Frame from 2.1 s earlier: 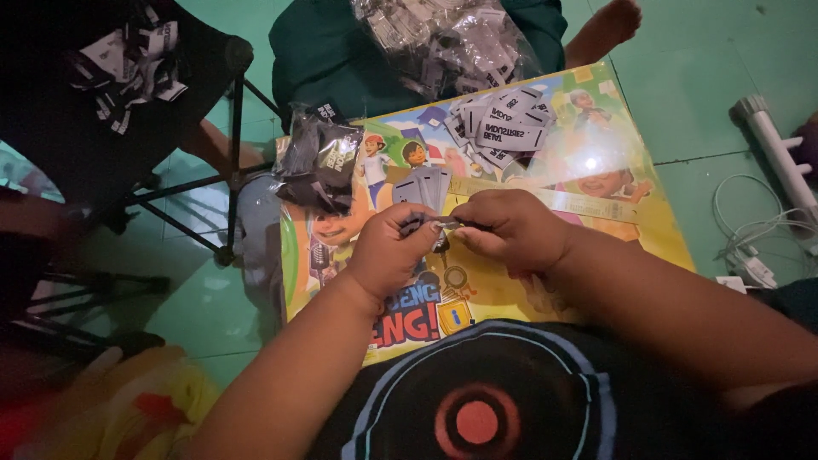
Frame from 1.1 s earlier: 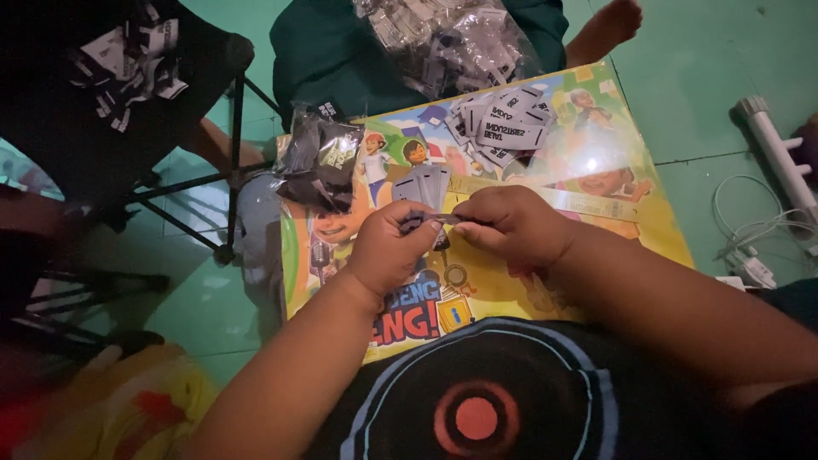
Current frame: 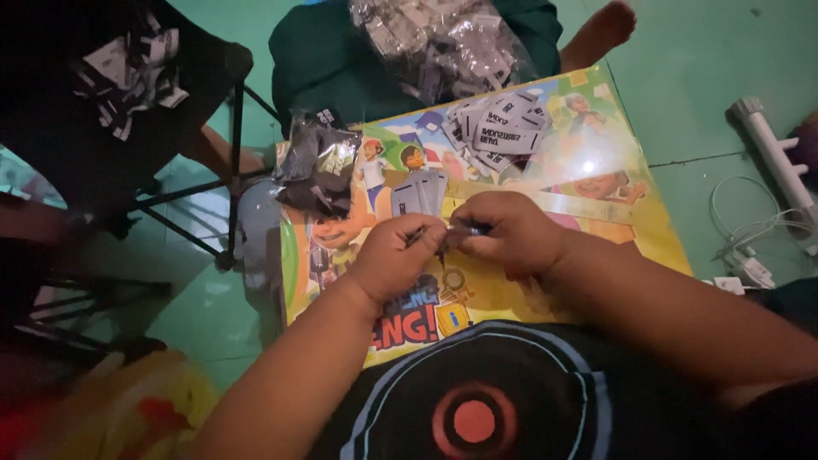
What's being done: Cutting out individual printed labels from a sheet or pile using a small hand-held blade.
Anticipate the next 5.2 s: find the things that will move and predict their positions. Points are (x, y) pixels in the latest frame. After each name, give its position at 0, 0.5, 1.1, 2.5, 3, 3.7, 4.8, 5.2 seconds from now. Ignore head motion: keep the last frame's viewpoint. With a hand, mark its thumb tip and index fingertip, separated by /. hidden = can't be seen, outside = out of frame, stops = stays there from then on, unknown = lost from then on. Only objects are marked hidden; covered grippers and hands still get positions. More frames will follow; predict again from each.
metal ruler: (542, 202) (542, 202) (542, 202) (542, 202) (542, 202) (546, 203) (510, 189) (496, 192)
small blue-handled cutter: hidden hidden hidden (480, 212) (471, 213) (465, 234) stops
white printed label: (450, 230) (471, 163) (496, 143) stops
white printed label: (406, 201) (406, 201) (409, 213) (416, 208) (408, 207) (413, 211) (409, 209) (397, 215)
left hand: (439, 227)/(445, 227) (431, 217)/(446, 234) (422, 229)/(389, 200) (406, 213)/(399, 208) (406, 215)/(404, 208) (405, 222)/(405, 202) (423, 225)/(415, 195) (397, 206)/(380, 175)
right hand: (455, 238)/(454, 225) (502, 162)/(498, 155) (489, 196)/(492, 178) (482, 220)/(475, 203) (477, 219)/(476, 208) (499, 207)/(499, 189) (501, 201)/(484, 182) (486, 199)/(485, 185)

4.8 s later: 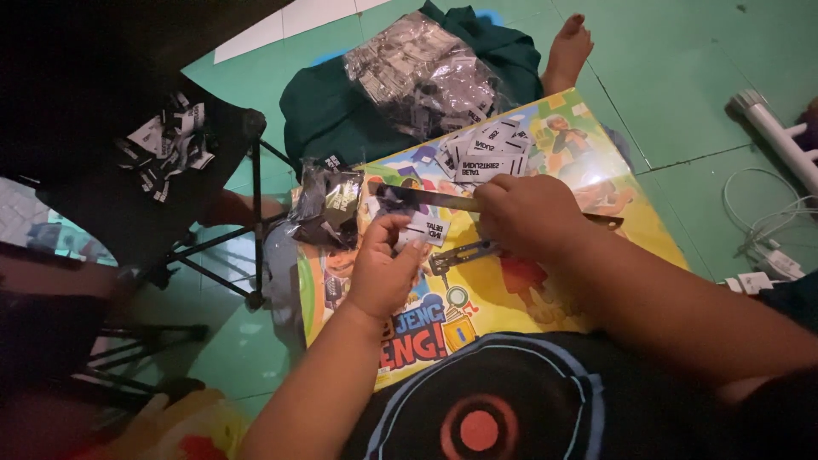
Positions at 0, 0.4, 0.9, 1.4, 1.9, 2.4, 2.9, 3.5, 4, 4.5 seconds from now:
metal ruler: (498, 207) (478, 211) (473, 212) (484, 199) (481, 200) (476, 200) (470, 191) (466, 212) stops
white printed label: (406, 235) (396, 241) (393, 243) (394, 241) (399, 241) (398, 239) (386, 225) (380, 216) (381, 219) (381, 223)
left hand: (420, 248)/(410, 222) (394, 233)/(377, 207) (373, 235)/(372, 206) (375, 226)/(387, 205) (381, 231)/(386, 211) (383, 228)/(385, 208) (358, 213)/(358, 215) (381, 219)/(375, 205) (385, 224)/(380, 204) (379, 223)/(384, 202)
right hand: (489, 218)/(472, 203) (472, 219)/(472, 206) (472, 213)/(464, 200) (473, 208)/(477, 190) (473, 208)/(469, 189) (467, 199)/(466, 187) (476, 201)/(479, 178) (464, 214)/(460, 200) (476, 224)/(463, 209) (463, 223)/(454, 207)

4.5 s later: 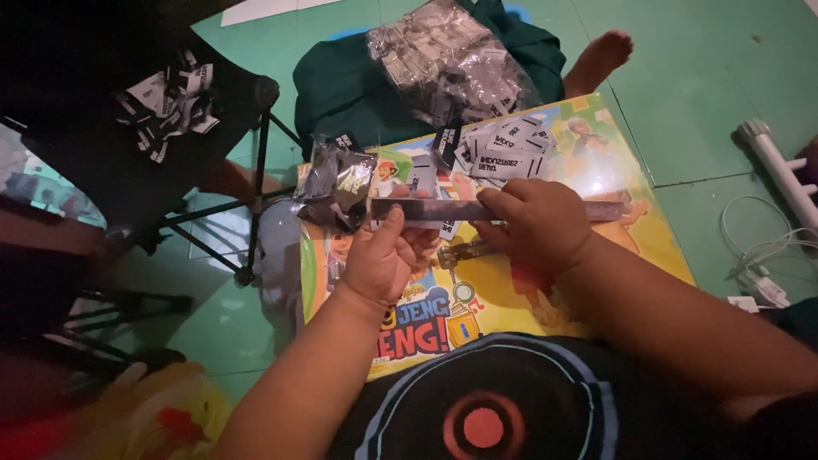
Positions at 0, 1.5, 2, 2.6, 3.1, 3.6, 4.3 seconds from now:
metal ruler: (498, 211) (553, 225) (555, 222) (553, 222) (554, 222) (554, 223) (544, 224)
white printed label: (399, 211) (436, 241) (446, 236) (447, 238) (449, 238) (449, 237) (455, 259)
left hand: (397, 211)/(404, 190) (452, 246)/(462, 223) (440, 241)/(451, 229) (445, 242)/(458, 226) (447, 242)/(460, 226) (443, 239)/(458, 225) (459, 254)/(469, 239)
right hand: (483, 221)/(476, 203) (478, 238)/(470, 221) (486, 232)/(477, 220) (483, 233)/(464, 209) (493, 235)/(474, 223) (490, 230)/(471, 214) (477, 266)/(470, 255)

